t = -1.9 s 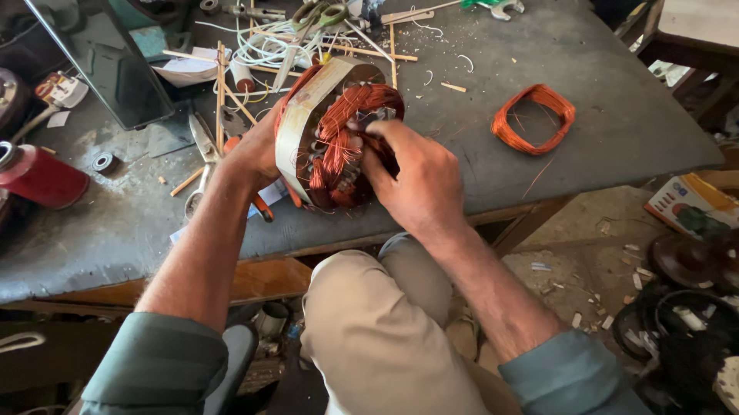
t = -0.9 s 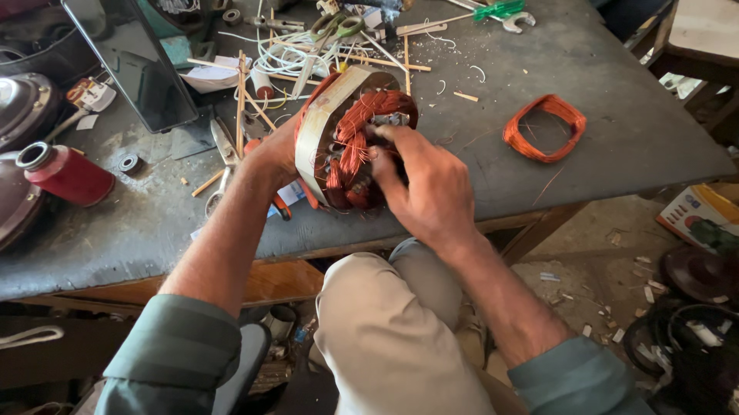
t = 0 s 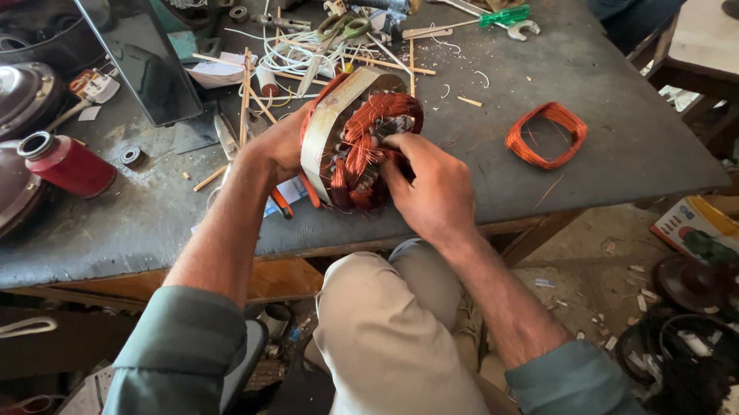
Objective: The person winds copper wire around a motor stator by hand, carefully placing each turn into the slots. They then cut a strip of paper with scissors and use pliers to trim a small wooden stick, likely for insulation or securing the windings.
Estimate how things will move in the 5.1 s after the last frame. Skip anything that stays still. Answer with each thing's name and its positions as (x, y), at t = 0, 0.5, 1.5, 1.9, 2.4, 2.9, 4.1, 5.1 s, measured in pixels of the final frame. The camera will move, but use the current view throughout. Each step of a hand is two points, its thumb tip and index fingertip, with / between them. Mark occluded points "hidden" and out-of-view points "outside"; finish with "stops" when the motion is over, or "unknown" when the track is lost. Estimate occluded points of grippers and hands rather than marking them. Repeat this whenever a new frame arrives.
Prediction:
left hand: (350, 131)/(363, 110) (348, 138)/(361, 124) (342, 137)/(352, 109) (345, 136)/(355, 114) (346, 142)/(355, 112) (344, 141)/(355, 115) (340, 158)/(363, 120) (347, 121)/(362, 100)
right hand: (384, 160)/(387, 141) (381, 165)/(385, 141) (376, 170)/(376, 149) (392, 168)/(388, 161) (391, 167)/(385, 157) (449, 116)/(445, 101) (385, 170)/(381, 143) (385, 171)/(389, 135)

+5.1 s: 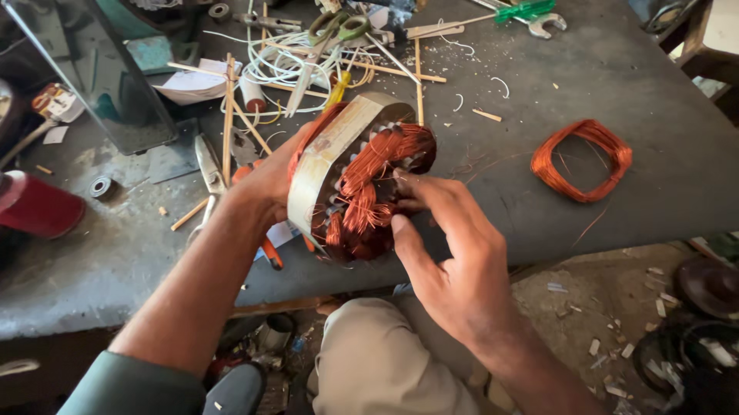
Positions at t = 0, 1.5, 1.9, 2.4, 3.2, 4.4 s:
motor stator with copper windings: (358, 176) (363, 171) (361, 174) (363, 176) (369, 181) (394, 173)
left hand: (350, 146)/(368, 116) (360, 175)/(359, 158) (360, 157)/(364, 119) (360, 160)/(367, 137) (365, 146)/(372, 122) (374, 156)/(381, 125)
right hand: (399, 221)/(404, 177) (398, 186)/(410, 159) (410, 176)/(417, 160) (415, 175)/(421, 163) (417, 174)/(455, 131) (427, 171)/(431, 152)

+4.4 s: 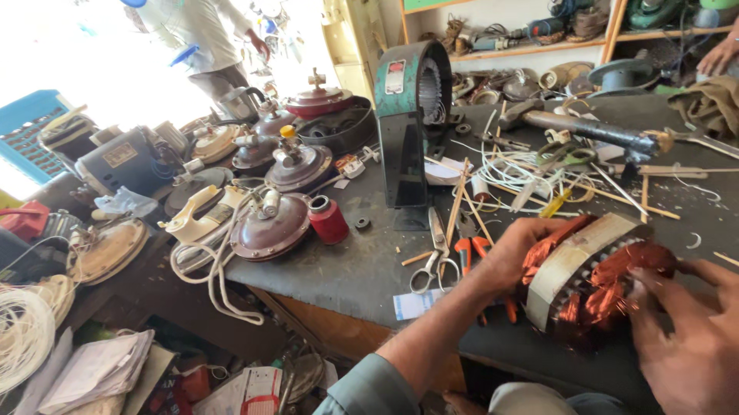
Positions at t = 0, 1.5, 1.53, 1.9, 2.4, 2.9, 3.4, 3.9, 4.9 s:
motor stator with copper windings: (595, 280) (570, 277) (569, 279) (570, 275) (564, 283) (577, 276) stops
left hand: (577, 259)/(588, 236) (554, 239)/(562, 213) (554, 241)/(564, 214) (557, 227)/(562, 232) (558, 264)/(561, 230) (543, 286)/(571, 245) (570, 262)/(587, 247) (566, 270)/(584, 257) (572, 257)/(583, 225)
right hand: (635, 289)/(645, 273) (648, 283)/(669, 263) (649, 284)/(670, 264) (651, 276)/(671, 263) (654, 293)/(700, 283) (634, 319)/(641, 293) (605, 324)/(610, 290) (610, 313)/(625, 297) (634, 295)/(651, 277)

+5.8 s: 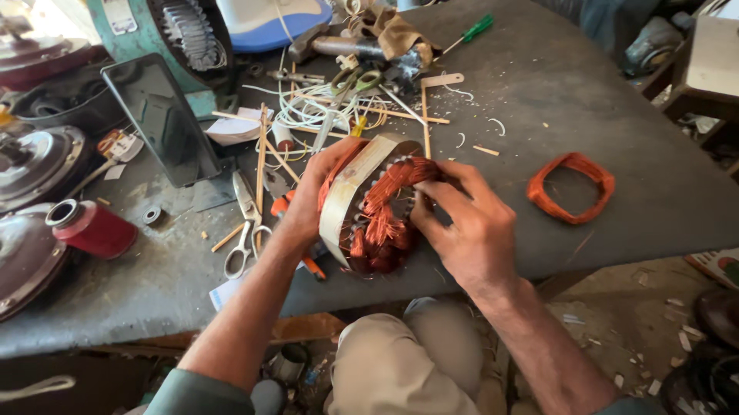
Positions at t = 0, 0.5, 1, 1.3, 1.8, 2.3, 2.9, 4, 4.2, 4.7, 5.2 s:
left hand: (368, 187)/(370, 155) (370, 180)/(374, 149) (366, 203)/(358, 147) (365, 202)/(358, 149) (366, 198)/(362, 148) (366, 170)/(383, 150) (362, 166)/(371, 137) (363, 214)/(373, 198) (364, 199)/(362, 168) (363, 189)/(358, 160) (366, 200)/(369, 167)
right hand: (417, 197)/(423, 179) (421, 198)/(425, 182) (415, 199)/(427, 184) (420, 192)/(447, 181) (424, 195)/(442, 154) (421, 188)/(432, 166) (416, 181)/(427, 156) (415, 231)/(416, 207) (408, 231)/(410, 202) (395, 246)/(402, 222) (413, 222)/(411, 200)

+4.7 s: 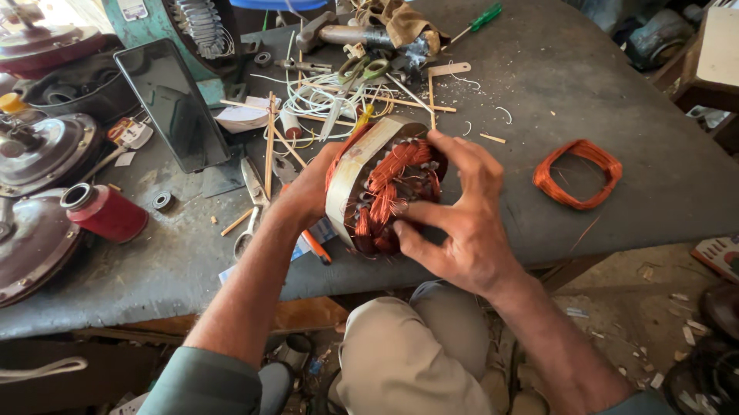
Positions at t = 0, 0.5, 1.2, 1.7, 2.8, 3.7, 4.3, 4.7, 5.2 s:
left hand: (366, 177)/(361, 148) (369, 186)/(371, 155) (367, 181)/(378, 170) (363, 192)/(363, 189) (380, 171)/(387, 147) (370, 189)/(358, 136) (367, 179)/(359, 140) (369, 191)/(359, 140) (362, 163)/(360, 140)
right hand: (397, 229)/(403, 205) (414, 205)/(413, 183) (428, 200)/(414, 182) (423, 195)/(422, 172) (427, 182)/(432, 167) (426, 188)/(429, 170) (425, 184)/(432, 170) (428, 183)/(436, 172) (421, 182)/(437, 173)

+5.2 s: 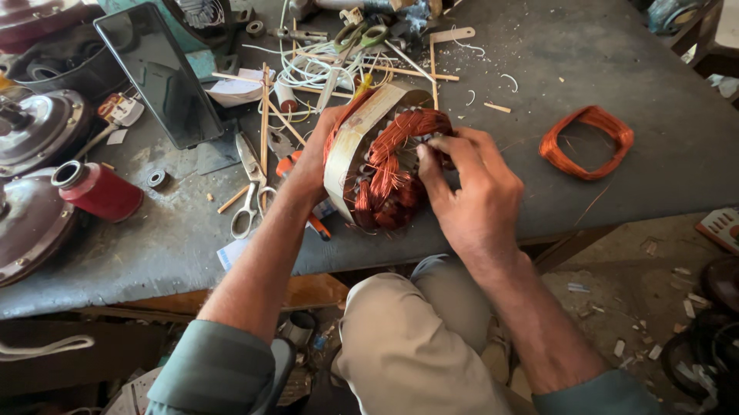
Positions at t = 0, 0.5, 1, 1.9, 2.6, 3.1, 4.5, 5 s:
left hand: (361, 134)/(359, 111) (370, 168)/(360, 114) (356, 101)/(387, 101) (368, 172)/(376, 136) (369, 155)/(364, 102) (371, 155)/(364, 110) (372, 163)/(359, 107) (369, 164)/(360, 111)
right hand: (423, 149)/(441, 140) (425, 145)/(447, 109) (429, 144)/(443, 118) (426, 170)/(434, 161) (396, 198)/(404, 180) (406, 177)/(425, 145) (431, 152)/(433, 133) (431, 160)/(433, 137)

